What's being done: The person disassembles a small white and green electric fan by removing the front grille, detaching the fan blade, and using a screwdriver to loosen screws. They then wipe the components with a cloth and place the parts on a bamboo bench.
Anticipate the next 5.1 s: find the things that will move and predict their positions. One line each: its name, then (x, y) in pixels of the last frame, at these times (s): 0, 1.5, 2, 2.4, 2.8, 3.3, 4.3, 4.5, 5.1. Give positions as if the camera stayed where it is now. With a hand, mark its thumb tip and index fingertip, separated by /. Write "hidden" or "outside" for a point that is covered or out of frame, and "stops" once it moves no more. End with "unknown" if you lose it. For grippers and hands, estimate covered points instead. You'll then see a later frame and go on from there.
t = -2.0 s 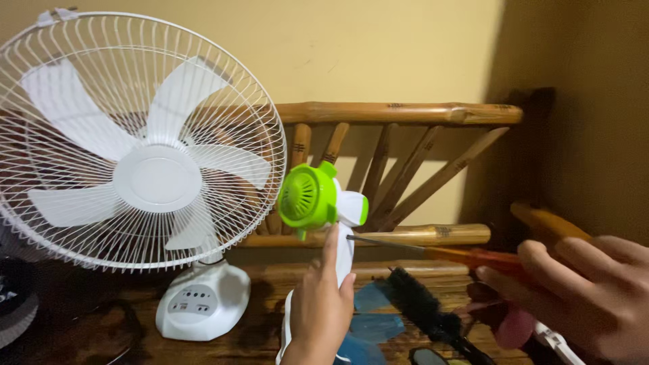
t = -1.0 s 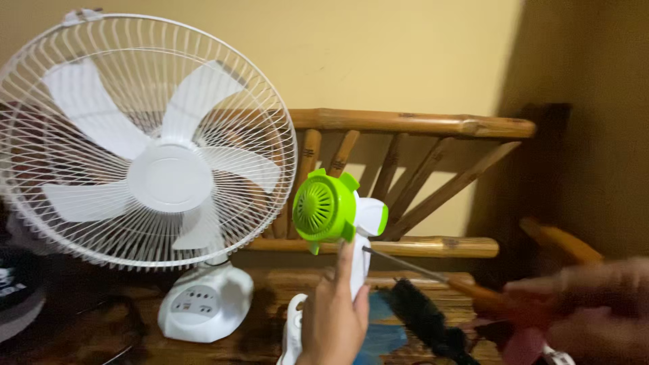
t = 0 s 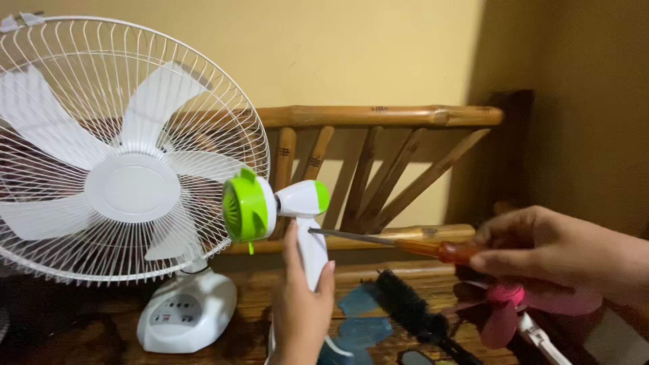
small white and green fan body: (294, 213) (312, 230) (312, 225) (304, 231) (335, 233) (328, 242) (367, 259) (363, 251) (385, 258)
orange-handled screwdriver: (431, 248) (443, 287) (421, 271) (435, 284) hidden hidden hidden (437, 342) (437, 342)
left hand: (329, 264)/(291, 218) (330, 294)/(314, 233) (338, 282)/(312, 228) (328, 287)/(301, 236) (356, 292)/(330, 267) (365, 273)/(359, 265) (380, 295)/(373, 267) (351, 270)/(361, 273) (361, 277)/(362, 272)
right hand: (487, 263)/(457, 241) (478, 293)/(455, 280) (460, 318)/(447, 291) (444, 296)/(436, 289) outside/(445, 352) (371, 346)/(362, 325) (377, 336)/(354, 310) (420, 286)/(423, 281) (408, 304)/(421, 256)

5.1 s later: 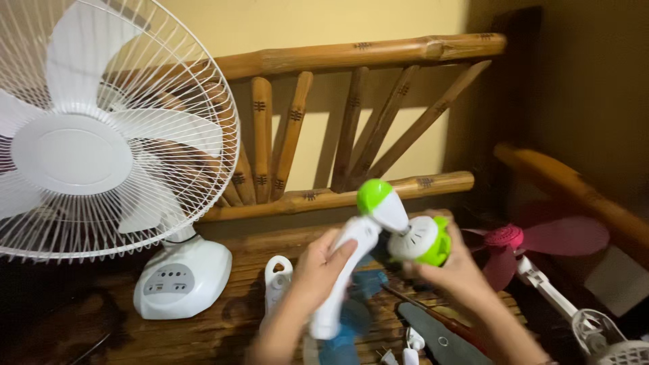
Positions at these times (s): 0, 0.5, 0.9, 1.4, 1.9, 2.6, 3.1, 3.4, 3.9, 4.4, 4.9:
small white and green fan body: (377, 223) (376, 250) (364, 258) (379, 254) (357, 284) (367, 286) stops
white fan clip base: (277, 290) (277, 290) (282, 296) (276, 280) (291, 254) (308, 259) (316, 257) (318, 261) (335, 268) (340, 269) (320, 288)
small white plastic connector: hidden hidden hidden hidden hidden hidden hidden (419, 304) (412, 255) (405, 253) (405, 255)
left hand: (356, 244)/(358, 239) (261, 263)/(243, 263) (287, 287)/(273, 287) (277, 274)/(260, 266) (295, 241)/(291, 227) (287, 246)/(297, 240) (295, 245)/(300, 239) (296, 248)/(306, 242) (320, 247)/(324, 246) (322, 245)/(324, 250) (310, 266)/(287, 269)
right hand: (407, 269)/(420, 218) (413, 276)/(415, 269) (395, 285)/(397, 281) (410, 275)/(400, 278) (373, 303)/(365, 315) (428, 347)/(417, 341) (418, 338)/(411, 322) (421, 308)/(419, 299) (423, 246)/(409, 240) (410, 262)/(406, 239) (407, 263)/(406, 243)

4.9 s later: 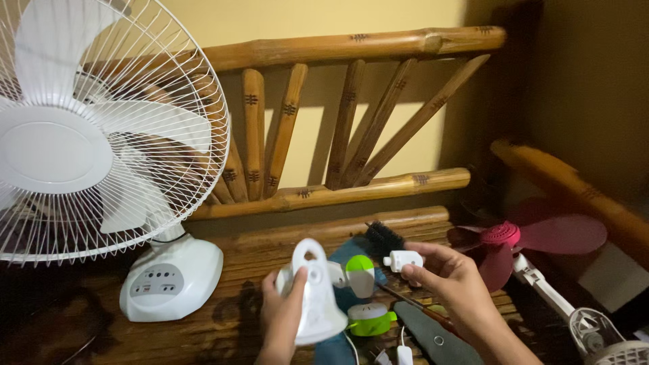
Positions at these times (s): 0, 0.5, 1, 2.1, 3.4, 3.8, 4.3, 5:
white fan clip base: (314, 296) (308, 324) stops
small white plastic connector: (404, 261) (404, 279) (378, 275) (379, 282) (305, 301) (302, 307) (364, 297) (450, 305)
grey cloth: (436, 338) (436, 338) (436, 338) (436, 338) (436, 338) (436, 338) (433, 330) (478, 309)
left hand: (304, 272)/(280, 274) (289, 295)/(263, 285) (377, 275)/(377, 267) (384, 288)/(373, 272) (313, 314)/(305, 294) (311, 323)/(306, 306) (373, 306)/(364, 303) (458, 309)/(449, 306)
right hand: (406, 269)/(405, 248) (408, 288)/(412, 279) (424, 318)/(421, 307) (440, 346)/(434, 331) outside (353, 354)/(344, 335) (453, 364)/(457, 337) (463, 295)/(465, 300)

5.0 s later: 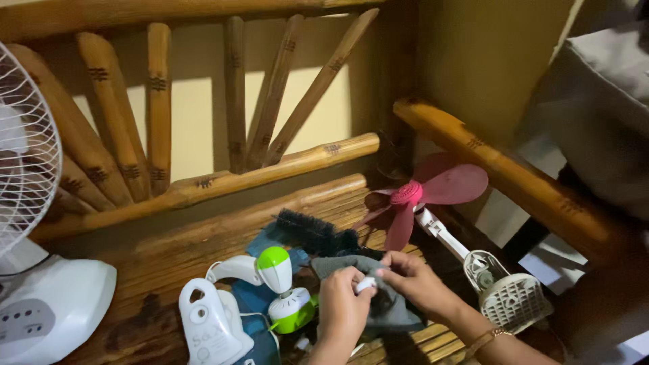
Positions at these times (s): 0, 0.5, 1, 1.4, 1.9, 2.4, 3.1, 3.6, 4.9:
small white plastic connector: (364, 286) (357, 270) (314, 253) (328, 256) (323, 251) (294, 251) (290, 255) (315, 270) (288, 272)
grey cloth: (377, 294) (380, 280) (316, 253) (332, 280) (329, 288) (295, 271) (315, 271) (331, 298) (365, 329)
left hand: (372, 288)/(363, 286) (369, 270)/(361, 266) (325, 249)/(316, 241) (328, 263)/(325, 253) (321, 249)/(321, 248) (293, 240)/(297, 250) (287, 253)/(293, 228) (316, 272)/(333, 254) (292, 289)/(289, 261)
right hand: (376, 272)/(379, 276) (378, 257)/(379, 256) (330, 254)/(319, 230) (338, 216)/(342, 231) (347, 221)/(341, 230) (313, 264)/(311, 231) (338, 238)/(325, 230) (327, 260)/(329, 248) (363, 306)/(364, 299)

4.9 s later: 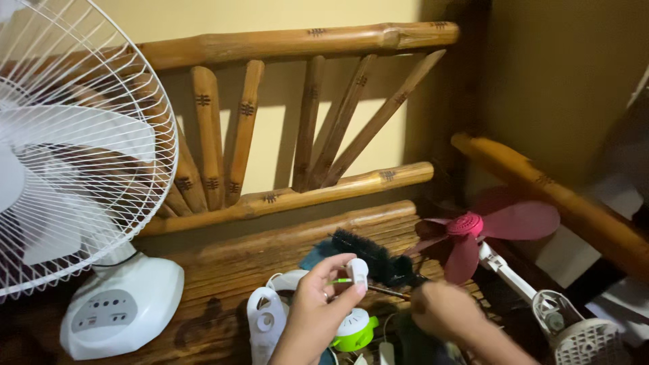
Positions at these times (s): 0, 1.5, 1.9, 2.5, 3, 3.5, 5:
white fan clip base: (267, 326) (267, 326) (267, 326) (267, 326) (267, 326) (278, 333) (317, 284)
small white plastic connector: (358, 273) (398, 295) (397, 300) (403, 306) (360, 283) (354, 287) (340, 285)
grey cloth: (421, 340) (425, 315) (423, 329) (426, 336) (416, 337) (406, 338) (406, 338)
left hand: (362, 288)/(358, 263) (408, 318)/(392, 268) (411, 319)/(392, 277) (412, 326)/(406, 289) (359, 291)/(357, 283) (256, 299)/(257, 313) (319, 257)/(307, 257)
right hand: (416, 319)/(416, 313) (424, 276)/(417, 264) (402, 287)/(401, 277) (406, 285)/(417, 281) (368, 325)/(358, 278) (360, 288)/(358, 282) (352, 301)/(352, 286)

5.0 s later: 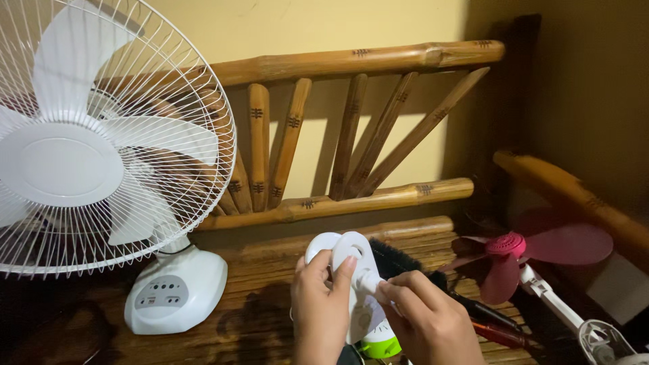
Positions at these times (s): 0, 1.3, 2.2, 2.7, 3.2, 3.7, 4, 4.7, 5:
white fan clip base: (351, 284) (394, 267) (316, 262) (309, 255) (313, 259) (330, 259) (356, 260) (350, 252) (320, 247)
small white plastic connector: (372, 287) (404, 306) (315, 281) (313, 271) (318, 269) (335, 272) (341, 270) (354, 264) (326, 257)
small metal washer: hidden hidden hidden hidden hidden (382, 265) (375, 264) (356, 262) hidden
left hand: (353, 261)/(341, 260) (399, 279)/(378, 255) (301, 269)/(312, 268) (283, 255)/(301, 243) (293, 263)/(317, 257) (316, 263)/(328, 252) (342, 266)/(355, 258) (332, 259)/(352, 251) (302, 252)/(321, 245)
right hand: (383, 303)/(384, 289) (382, 299)/(396, 251) (376, 276)/(393, 251) (355, 359)/(355, 356) outside/(346, 364) (387, 276)/(386, 262) (372, 286)/(367, 269) (382, 274)/(366, 251) (390, 309)/(388, 302)

